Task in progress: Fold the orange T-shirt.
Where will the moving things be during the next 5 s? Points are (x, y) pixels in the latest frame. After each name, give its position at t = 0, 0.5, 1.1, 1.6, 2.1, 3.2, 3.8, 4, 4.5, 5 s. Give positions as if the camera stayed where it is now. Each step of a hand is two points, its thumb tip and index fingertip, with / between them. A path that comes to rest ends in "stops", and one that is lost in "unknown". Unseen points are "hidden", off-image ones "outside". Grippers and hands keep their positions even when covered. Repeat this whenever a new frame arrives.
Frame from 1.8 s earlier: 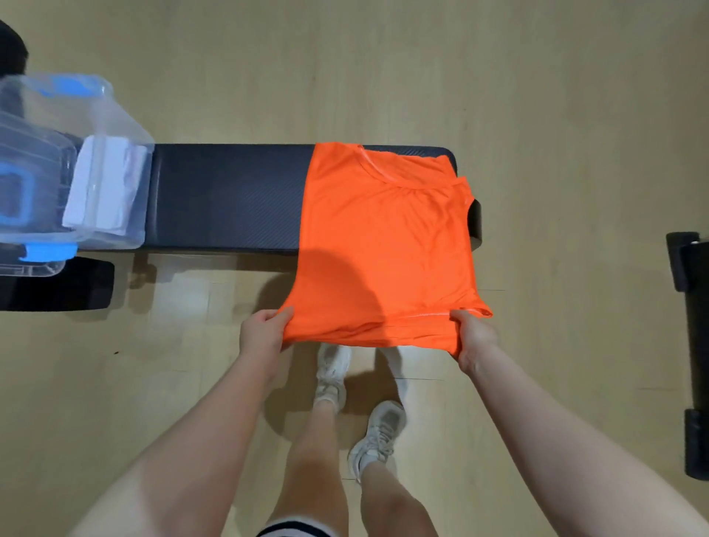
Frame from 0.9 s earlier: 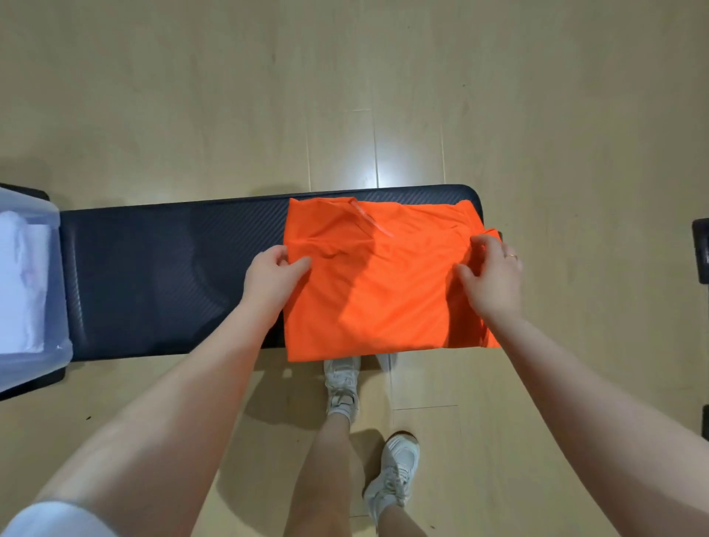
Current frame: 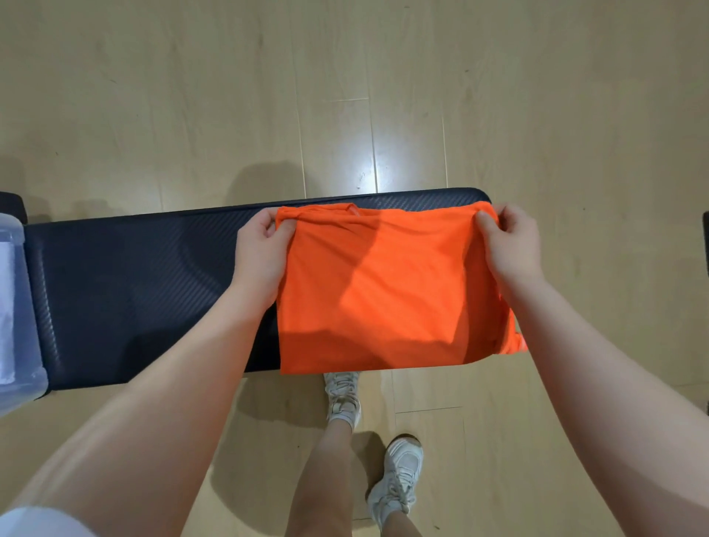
orange T-shirt: (390, 288) (392, 283) (393, 280) (391, 278) (378, 295) (338, 290) (346, 277) (344, 278) (340, 281) (339, 284)
left hand: (294, 217)/(303, 215) (345, 287)/(342, 244) (371, 269)/(330, 221) (469, 351)/(451, 259) (428, 289)/(444, 274) (313, 322)/(283, 296) (335, 339)/(301, 298) (342, 342)/(302, 295) (355, 347)/(299, 285) (311, 344)/(283, 344)
right hand: (479, 212)/(480, 226) (360, 296)/(360, 252) (486, 262)/(508, 234) (488, 285)/(486, 282) (421, 315)/(431, 260) (330, 220)/(325, 201) (336, 320)/(311, 288) (330, 294)/(303, 258) (342, 218)/(349, 174) (394, 326)/(413, 307)

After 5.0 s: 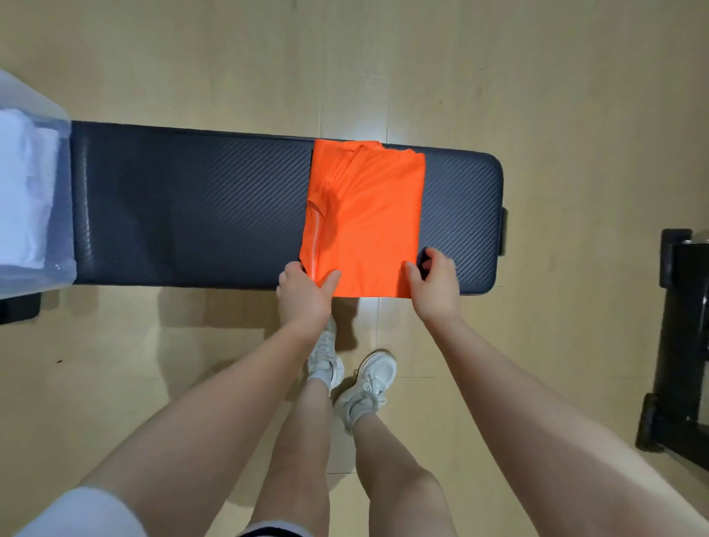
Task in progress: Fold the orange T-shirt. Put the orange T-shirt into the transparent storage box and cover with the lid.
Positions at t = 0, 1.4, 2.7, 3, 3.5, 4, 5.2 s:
orange T-shirt: (364, 219) (367, 240) (364, 233) (365, 233) (344, 202) (207, 148) (27, 176)
left hand: (335, 267)/(305, 269) (327, 264)/(338, 243) (338, 272)/(326, 196) (326, 247)/(307, 194) (297, 246)/(276, 201) outside outside
right hand: (408, 262)/(424, 251) (414, 245)/(418, 257) (392, 269)/(416, 214) (372, 271)/(354, 227) (361, 212)/(351, 163) (130, 140)/(100, 74) outside

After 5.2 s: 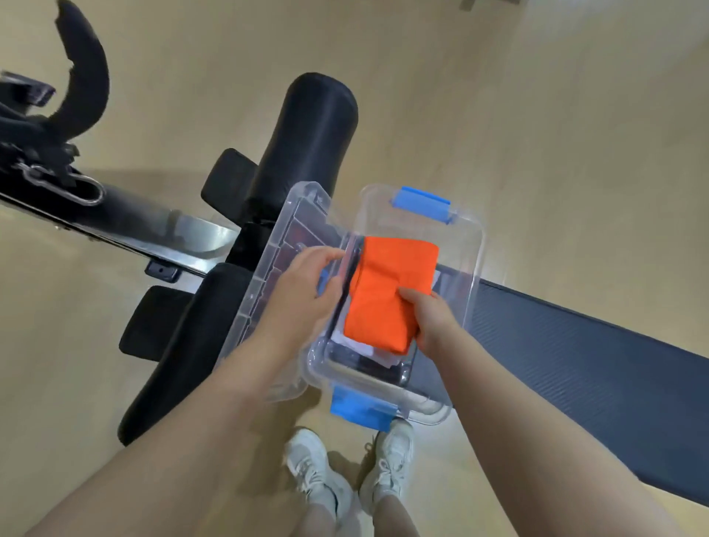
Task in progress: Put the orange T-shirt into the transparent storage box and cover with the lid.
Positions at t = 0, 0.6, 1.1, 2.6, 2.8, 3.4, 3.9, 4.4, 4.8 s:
orange T-shirt: (390, 291) (403, 294) stops
transparent lid with blue handle: (290, 286) (291, 293) (299, 295) (400, 318) (402, 318) (403, 306) (395, 308) (396, 305) (398, 300)
left hand: (333, 276)/(344, 252) (297, 282)/(305, 254) (297, 269)/(293, 282) (347, 274)/(347, 220) (350, 271)/(342, 222) (345, 263)/(346, 209) (423, 332)/(408, 237) (424, 331)/(409, 237) (409, 313)/(390, 246)
right hand: (393, 291)/(395, 286) (377, 306)/(382, 288) (385, 281)/(372, 277) (480, 271)/(483, 266) (484, 268)/(485, 267) (469, 255)/(475, 259) (437, 208)/(450, 182) (439, 206)/(428, 191) (444, 252)/(432, 212)

